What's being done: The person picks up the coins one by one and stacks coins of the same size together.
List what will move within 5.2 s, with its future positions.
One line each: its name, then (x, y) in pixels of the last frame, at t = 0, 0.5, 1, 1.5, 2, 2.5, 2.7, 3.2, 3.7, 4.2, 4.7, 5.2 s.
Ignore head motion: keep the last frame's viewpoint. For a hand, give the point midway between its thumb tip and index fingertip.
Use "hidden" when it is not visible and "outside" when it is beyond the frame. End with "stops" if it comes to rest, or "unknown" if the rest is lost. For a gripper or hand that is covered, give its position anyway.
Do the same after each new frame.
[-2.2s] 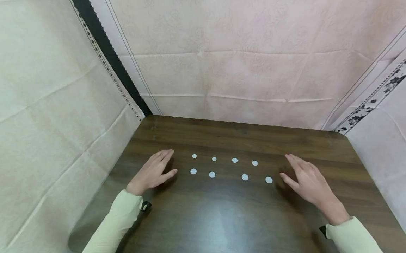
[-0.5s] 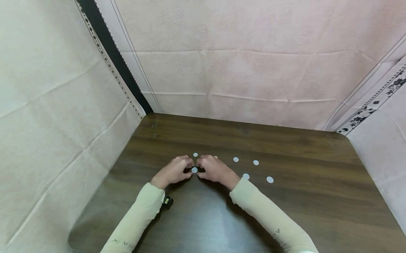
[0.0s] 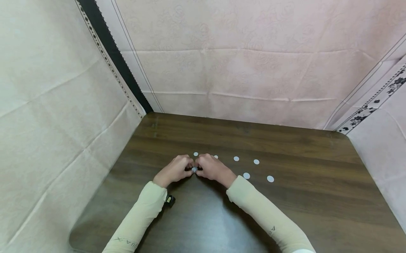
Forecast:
large silver coin: (195, 169) (195, 174) (199, 179) (203, 183) stops
large silver coin: (214, 173) (214, 173) (214, 173) (214, 173) (214, 173) (214, 173) (213, 172) (212, 173) (212, 174) (210, 179) (206, 182) (206, 182)
left hand: (193, 170) (194, 175) (198, 180) (201, 184) stops
right hand: (195, 172) (197, 176) (201, 182) (205, 185) (213, 176) (212, 174) (212, 175) (215, 175) (212, 176) (211, 180) (208, 184) (207, 184)

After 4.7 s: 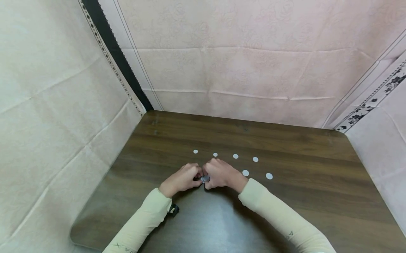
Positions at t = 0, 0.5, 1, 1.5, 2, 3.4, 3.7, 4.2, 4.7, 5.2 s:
right hand: (208, 181) (207, 181) (207, 181) (207, 181) (207, 181) (206, 181) (206, 181) (212, 177) (237, 172) (247, 175)

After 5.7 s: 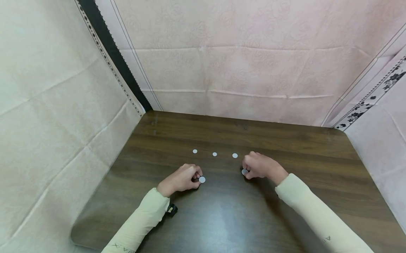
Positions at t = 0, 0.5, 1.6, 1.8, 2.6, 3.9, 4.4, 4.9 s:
large silver coin: (245, 171) (243, 170) (226, 180) (224, 181) stops
left hand: (199, 181) (199, 181) (198, 181) (198, 180) (198, 177) (219, 182) stops
right hand: (248, 172) (247, 172) (230, 180) (228, 181) (227, 182) (227, 184) (227, 183) (243, 176)

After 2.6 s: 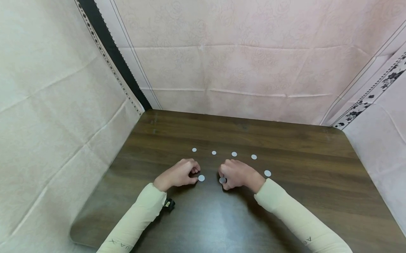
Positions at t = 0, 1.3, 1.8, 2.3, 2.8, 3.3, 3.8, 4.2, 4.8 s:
left hand: (197, 176) (218, 181) stops
right hand: (226, 181) (227, 182) (226, 182) (242, 175) (258, 170) (266, 172) (268, 174) stops

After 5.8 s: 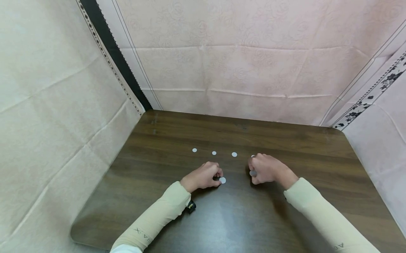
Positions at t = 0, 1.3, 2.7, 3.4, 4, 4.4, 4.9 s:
large silver coin: (253, 174) (227, 180) (223, 180) stops
right hand: (256, 174) (230, 181) (226, 181) stops

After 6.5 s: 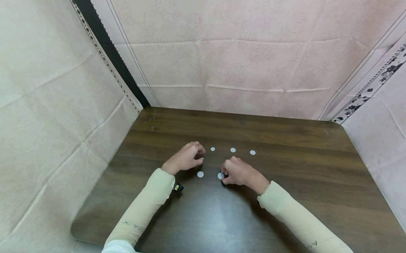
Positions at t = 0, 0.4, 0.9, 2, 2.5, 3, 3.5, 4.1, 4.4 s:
small silver coin: (193, 146) (193, 146) (193, 146) (194, 147) (194, 147) (191, 150) (187, 158) (185, 167) (185, 169)
left hand: (203, 157) (194, 151) (190, 148) (192, 148) (191, 148) (189, 152) (186, 159) (184, 168) (183, 170)

